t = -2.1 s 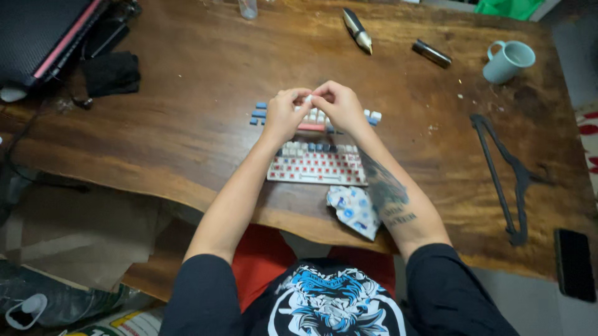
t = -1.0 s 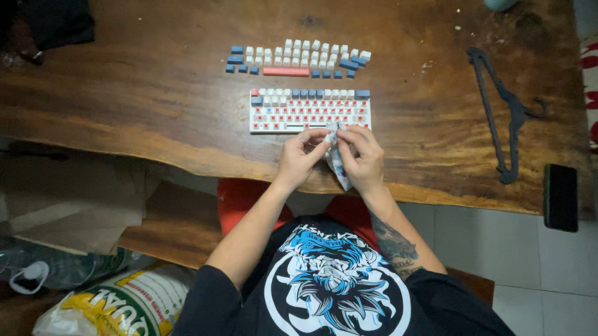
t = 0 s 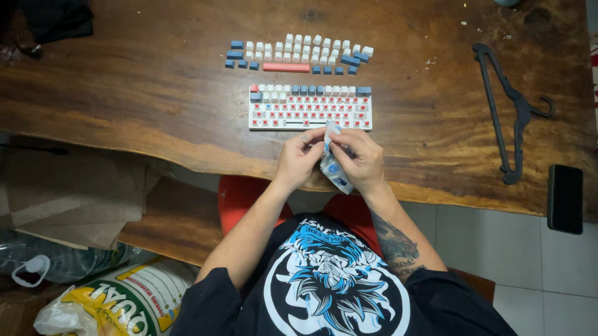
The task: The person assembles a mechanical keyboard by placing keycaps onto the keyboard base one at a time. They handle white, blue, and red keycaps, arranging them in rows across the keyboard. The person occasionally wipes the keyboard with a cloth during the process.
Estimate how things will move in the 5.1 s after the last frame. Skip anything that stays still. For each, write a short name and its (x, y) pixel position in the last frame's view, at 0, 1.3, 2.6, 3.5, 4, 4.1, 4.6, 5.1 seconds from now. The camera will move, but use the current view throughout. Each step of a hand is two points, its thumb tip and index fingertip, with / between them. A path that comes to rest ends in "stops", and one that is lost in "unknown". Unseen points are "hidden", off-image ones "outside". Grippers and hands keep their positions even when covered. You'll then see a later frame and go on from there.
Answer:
white cloth with blue print: (334, 162) (335, 166) (342, 153) stops
white keycap: (326, 138) (324, 142) (291, 94) (290, 98) hidden hidden hidden hidden
white keycap: (290, 38) (290, 38) (290, 38) (290, 38) (290, 38) (290, 38) outside outside
left hand: (323, 145)/(330, 130) (321, 147)/(324, 135) (293, 99)/(292, 91) (292, 103)/(290, 93) (297, 63)/(294, 48) (294, 42)/(288, 30) (289, 12)/(290, 13) (284, 8)/outside
right hand: (331, 144)/(333, 134) (333, 148)/(333, 138) (305, 108)/(295, 95) (305, 105)/(296, 97) (302, 53)/(301, 43) (305, 39)/(306, 29) (296, 18)/(296, 13) (288, 12)/(293, 5)

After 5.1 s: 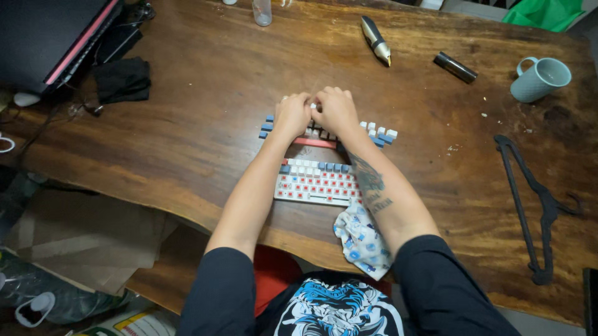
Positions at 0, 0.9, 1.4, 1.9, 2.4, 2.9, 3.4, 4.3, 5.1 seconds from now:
white cloth with blue print: (362, 239) (357, 261) (348, 257) (344, 261) (342, 257) (343, 256) (343, 256) (344, 262) (345, 265)
white keycap: (313, 106) (331, 225) (343, 236) (338, 236) (340, 233) (341, 234) (340, 233) (338, 234) (335, 235)
left hand: (309, 104)/(310, 98) (328, 215)/(334, 206) (341, 227)/(343, 216) (336, 231)/(339, 220) (334, 230)/(336, 223) (337, 233)/(341, 221) (334, 230)/(339, 221) (337, 236)/(338, 225) (339, 238)/(339, 229)
right hand: (312, 109)/(317, 103) (354, 233)/(359, 224) (349, 230)/(349, 224) (344, 235)/(344, 230) (344, 236)/(348, 227) (350, 231)/(348, 225) (346, 234)/(346, 227) (344, 238)/(345, 233) (340, 238)/(342, 232)

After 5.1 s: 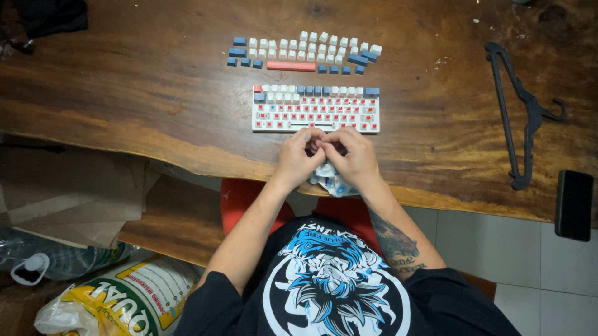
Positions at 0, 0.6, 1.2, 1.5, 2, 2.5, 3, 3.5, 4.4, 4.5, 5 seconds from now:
white cloth with blue print: (332, 178) (329, 173) (332, 172) (337, 161) (337, 161) (337, 161) (337, 161) (337, 161) (337, 161) (337, 161) (332, 179)
white keycap: (320, 143) (324, 141) (316, 130) (309, 95) (303, 96) (303, 96) (304, 100) stops
white keycap: (304, 35) (304, 35) (304, 35) (304, 35) (304, 35) (304, 35) (304, 35) (304, 35) (303, 33) (306, 52) (313, 140)
left hand: (325, 147)/(324, 137) (322, 148)/(322, 139) (314, 135)/(317, 123) (291, 112)/(288, 94) (302, 120)/(292, 96) (302, 119)/(293, 94) (300, 67)/(291, 49) (295, 19)/(295, 19) (300, 30)/(303, 20) (302, 53)/(307, 44) (313, 150)/(313, 138)
right hand: (325, 145)/(327, 139) (330, 142)/(330, 136) (321, 136)/(321, 124) (307, 101)/(308, 92) (305, 100)/(304, 94) (309, 103)/(302, 96) (312, 57)/(313, 49) (306, 18)/(305, 14) (306, 36)/(308, 26) (308, 59)/(310, 46) (325, 162)/(331, 148)

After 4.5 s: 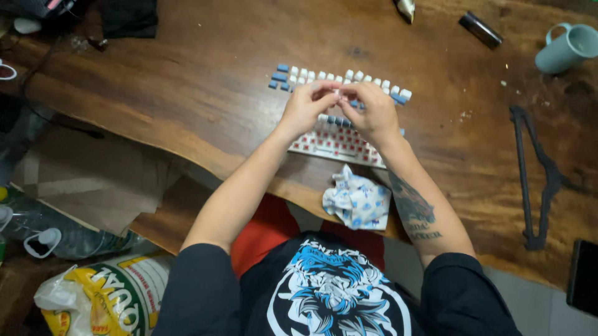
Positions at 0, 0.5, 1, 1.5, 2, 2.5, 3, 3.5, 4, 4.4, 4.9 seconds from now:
white cloth with blue print: (357, 199) (344, 214) (339, 212) (340, 216) (340, 217) (339, 218) (340, 218) (342, 219) (340, 218) (342, 217) (354, 212)
white keycap: (337, 93) (332, 174) (336, 177) (338, 185) (341, 185) (339, 186) (340, 188) (339, 191) (343, 188) (342, 189) (350, 176)
left hand: (335, 94)/(340, 87) (331, 183)/(333, 172) (334, 186)/(333, 175) (338, 191)/(338, 180) (337, 191)/(342, 178) (336, 188)/(340, 176) (339, 193)/(342, 182) (338, 192)/(343, 169) (339, 192)/(343, 174) (340, 193)/(344, 181) (340, 179)/(340, 169)
right hand: (340, 101)/(344, 89) (342, 197)/(349, 184) (345, 190)/(346, 185) (345, 190)/(346, 185) (347, 193)/(347, 187) (343, 195)/(346, 186) (346, 192)/(347, 185) (345, 195)/(343, 183) (348, 193)/(349, 184) (350, 195)/(349, 185) (359, 182)/(356, 171)

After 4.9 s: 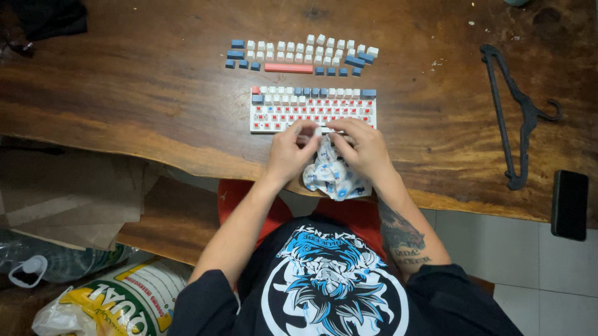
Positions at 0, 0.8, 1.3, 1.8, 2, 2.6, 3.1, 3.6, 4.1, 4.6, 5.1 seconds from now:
white cloth with blue print: (334, 172) (334, 172) (334, 172) (334, 172) (334, 172) (334, 172) (334, 172) (334, 172) (323, 181) stops
white keycap: (323, 130) (306, 99) (305, 96) (310, 112) stops
white keycap: (310, 39) (310, 39) (310, 39) (310, 39) (310, 39) (317, 17) (326, 6) (317, 123) (312, 163) (317, 157) (317, 160)
left hand: (316, 137)/(315, 126) (306, 103)/(307, 94) (306, 106)/(305, 89) (306, 56)/(304, 44) (306, 35)/(304, 30) (309, 26)/(309, 22) (320, 16)/(320, 4) (309, 116)/(309, 106) (313, 159)/(313, 150) (317, 156)/(319, 145) (317, 158)/(317, 147)
right hand: (336, 136)/(331, 124) (318, 112)/(310, 99) (318, 107)/(308, 98) (323, 51)/(323, 43) (321, 34)/(322, 28) (313, 30)/(318, 26) (321, 15)/(322, 1) (338, 123)/(338, 109) (321, 165)/(327, 155) (326, 161)/(324, 154) (329, 161)/(327, 146)

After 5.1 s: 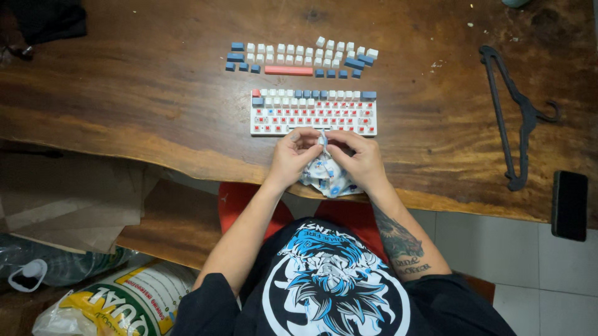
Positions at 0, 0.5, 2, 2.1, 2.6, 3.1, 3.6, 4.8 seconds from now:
right hand: (331, 149)/(329, 134) (334, 145)/(333, 142) (330, 152)/(332, 146) (331, 151)/(333, 146) (330, 150)/(332, 141) (326, 153)/(330, 143) (334, 151)/(334, 145) (330, 142)/(330, 133)

